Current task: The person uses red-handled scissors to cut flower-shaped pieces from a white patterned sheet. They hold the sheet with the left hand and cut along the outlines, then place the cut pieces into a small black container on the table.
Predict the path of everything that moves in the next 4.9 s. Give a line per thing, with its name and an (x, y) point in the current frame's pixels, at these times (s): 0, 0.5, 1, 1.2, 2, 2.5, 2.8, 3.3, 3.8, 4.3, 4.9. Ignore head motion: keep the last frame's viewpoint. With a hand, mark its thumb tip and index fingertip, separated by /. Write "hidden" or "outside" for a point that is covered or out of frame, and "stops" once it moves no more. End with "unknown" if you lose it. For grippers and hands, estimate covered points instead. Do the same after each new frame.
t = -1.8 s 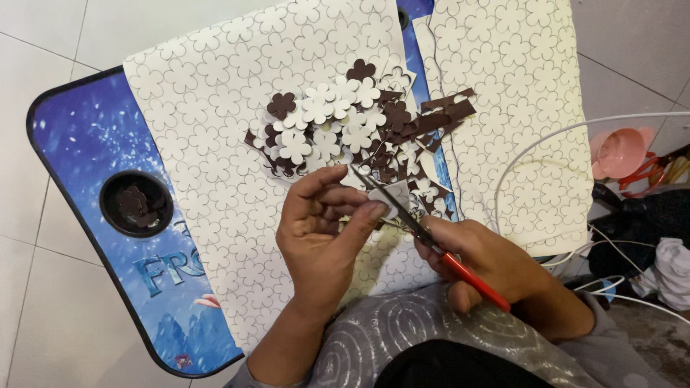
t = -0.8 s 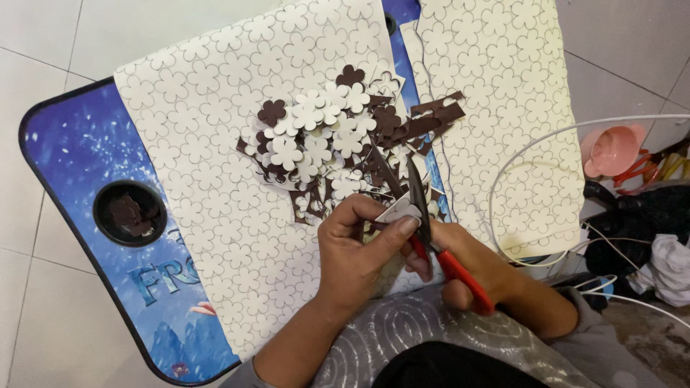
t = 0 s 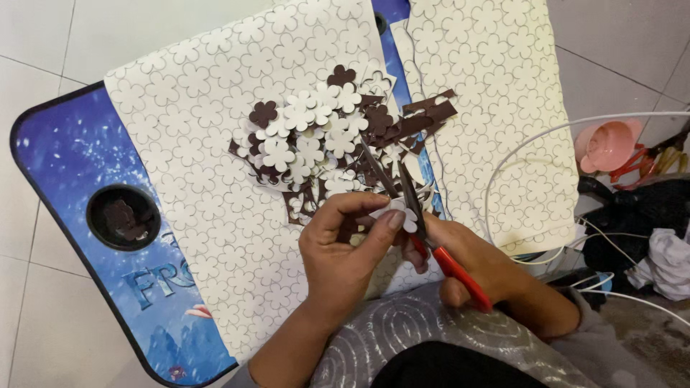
red-handled scissors: (427, 239) (433, 240) (421, 240) (413, 242) (418, 241) (417, 241) (416, 242) (410, 243) (434, 244) (443, 247) (426, 248)
small white flower cutout: (397, 216) (399, 219) (377, 217) (367, 216) (376, 216) (375, 216) (372, 217) (361, 214) (393, 216) (397, 216) (380, 215)
left hand: (392, 220)/(383, 203) (396, 225)/(386, 203) (376, 216)/(359, 192) (362, 209)/(345, 185) (382, 221)/(352, 180) (382, 223)/(352, 178) (378, 224)/(346, 177) (355, 213)/(321, 169) (396, 227)/(364, 178) (399, 225)/(364, 174) (372, 220)/(331, 170)
right hand: (440, 287)/(393, 220) (464, 295)/(400, 224) (439, 293)/(413, 255) (426, 295)/(422, 260) (450, 310)/(394, 240) (445, 304)/(398, 237) (449, 304)/(401, 247) (442, 304)/(415, 264) (471, 320)/(404, 231) (481, 312)/(429, 261) (469, 322)/(438, 270)

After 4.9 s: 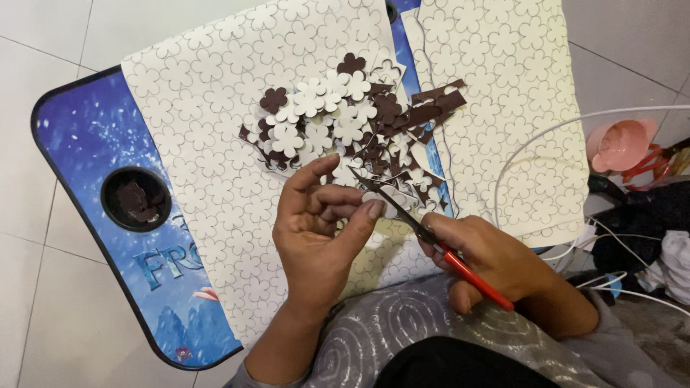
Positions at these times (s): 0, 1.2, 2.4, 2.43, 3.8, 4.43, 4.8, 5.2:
red-handled scissors: (427, 236) (423, 222) (426, 216) (427, 217) (431, 228) (434, 221) (424, 219) (430, 221)
small white flower cutout: (383, 203) (394, 188) (401, 196) (402, 197) (389, 199) (390, 201) (374, 191) (387, 196)
left hand: (374, 208)/(336, 160) (391, 199)/(381, 195) (399, 204)/(393, 181) (399, 204)/(393, 181) (395, 204)/(364, 162) (395, 205)/(362, 155) (372, 194)/(336, 147) (391, 203)/(356, 153)
right hand: (467, 304)/(439, 258) (433, 269)/(388, 221) (449, 270)/(391, 195) (451, 271)/(392, 196) (454, 284)/(414, 235) (471, 275)/(416, 231) (446, 272)/(431, 242) (463, 278)/(403, 215)

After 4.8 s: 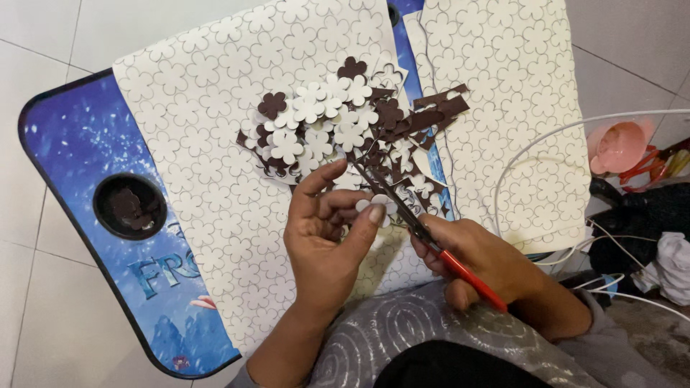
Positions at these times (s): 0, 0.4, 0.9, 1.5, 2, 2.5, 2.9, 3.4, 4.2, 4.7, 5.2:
red-handled scissors: (426, 237) (432, 240) (441, 242) (426, 243) (416, 243) (421, 236) (434, 236) (441, 236) (450, 234) (440, 235) (439, 226)
small white flower cutout: (376, 209) (390, 214) (395, 215) (375, 212) (367, 208) (384, 210) (399, 213) (413, 208) (425, 216) (406, 218) (370, 212)
left hand: (374, 212)/(339, 164) (394, 221)/(359, 170) (396, 224)/(360, 172) (371, 216)/(329, 167) (353, 207)/(309, 163) (384, 219)/(350, 176) (405, 220)/(380, 198) (426, 222)/(404, 205) (422, 224)/(411, 201) (401, 225)/(394, 203) (362, 208)/(353, 186)
right hand: (449, 296)/(432, 258) (466, 304)/(405, 230) (478, 301)/(423, 251) (461, 306)/(433, 265) (450, 308)/(435, 265) (458, 295)/(391, 220) (461, 291)/(397, 231) (474, 297)/(408, 235) (492, 296)/(415, 217) (478, 295)/(426, 243) (456, 278)/(430, 246)

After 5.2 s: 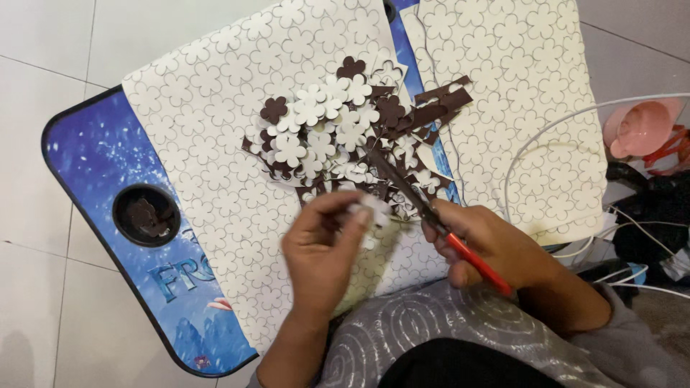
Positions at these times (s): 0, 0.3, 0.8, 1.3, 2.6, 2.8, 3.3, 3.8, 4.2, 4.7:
red-handled scissors: (440, 224) (478, 201) (551, 189) (564, 197) (575, 214) (571, 224) (562, 246) (565, 211) (482, 242) (452, 260)
flower-patterned sheet with brown backing: (514, 113) (514, 113) (514, 113) (529, 118) (563, 119) (576, 105) (614, 86) (321, 118) (314, 130) (310, 138)
left hand: (363, 210)/(354, 188) (336, 183)/(307, 153) (450, 81)/(443, 43) (496, 13)/outside (528, 174)/(565, 139) (546, 149)/(575, 117) outside (241, 212)/(220, 184) (237, 254)/(234, 228) (188, 257)/(212, 208)
right hand: (456, 276)/(433, 243) (517, 240)/(460, 228) (601, 229)/(512, 214) (626, 240)/(525, 225) (616, 268)/(531, 235) (621, 278)/(531, 240) (602, 297)/(529, 259) (587, 242)/(522, 234) (490, 282)/(469, 270) (469, 305)/(448, 279)

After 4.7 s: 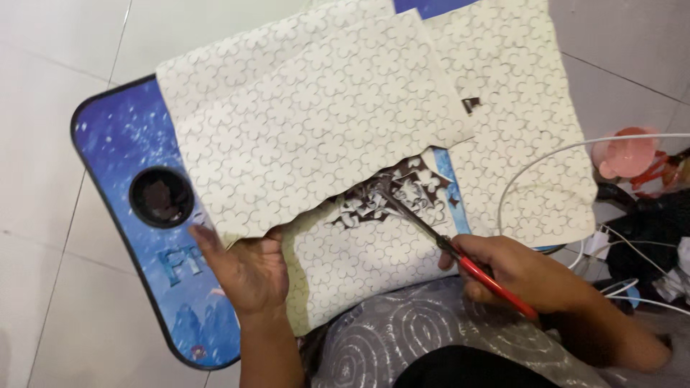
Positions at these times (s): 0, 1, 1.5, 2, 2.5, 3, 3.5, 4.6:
red-handled scissors: (448, 248) (420, 285) (403, 277) (405, 278) (414, 277) (406, 279) (405, 275) (396, 273)
flower-patterned sheet with brown backing: (318, 129) (342, 154) (348, 159) (348, 160) (350, 158) (369, 166) (366, 165) (376, 161)
left hand: (198, 225)/(222, 185) (323, 255)/(295, 222) (336, 260)/(299, 218) (336, 260)/(296, 220) (314, 248)/(276, 217) (335, 263)/(293, 223) (325, 259)/(284, 224) (328, 255)/(283, 223)
right hand: (464, 289)/(445, 268) (427, 331)/(422, 302) (408, 313)/(411, 297) (407, 314)/(428, 299) (414, 311)/(433, 299) (412, 318)/(415, 296) (403, 306)/(421, 291) (394, 308)/(397, 287)

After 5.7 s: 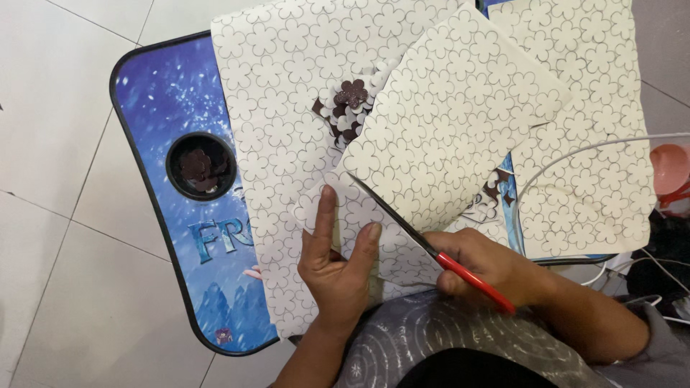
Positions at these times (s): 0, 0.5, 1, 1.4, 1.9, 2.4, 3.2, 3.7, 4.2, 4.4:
red-handled scissors: (429, 248) (421, 242) (410, 238) (407, 236) (404, 232) (404, 229) (404, 230) (404, 231) (407, 237) (429, 249)
left hand: (375, 229)/(329, 191) (381, 235)/(346, 196) (380, 235)/(339, 200) (383, 248)/(344, 208) (378, 247)/(338, 208) (368, 248)/(332, 205) (362, 251)/(329, 204) (361, 252)/(330, 207) (330, 245)/(277, 190) (335, 251)/(265, 182)
right hand: (444, 278)/(413, 262) (438, 282)/(402, 242) (434, 276)/(382, 249) (430, 274)/(375, 221) (427, 265)/(376, 230) (425, 269)/(419, 256) (433, 280)/(415, 255) (432, 277)/(418, 257) (423, 312)/(419, 261) (447, 330)/(433, 268)

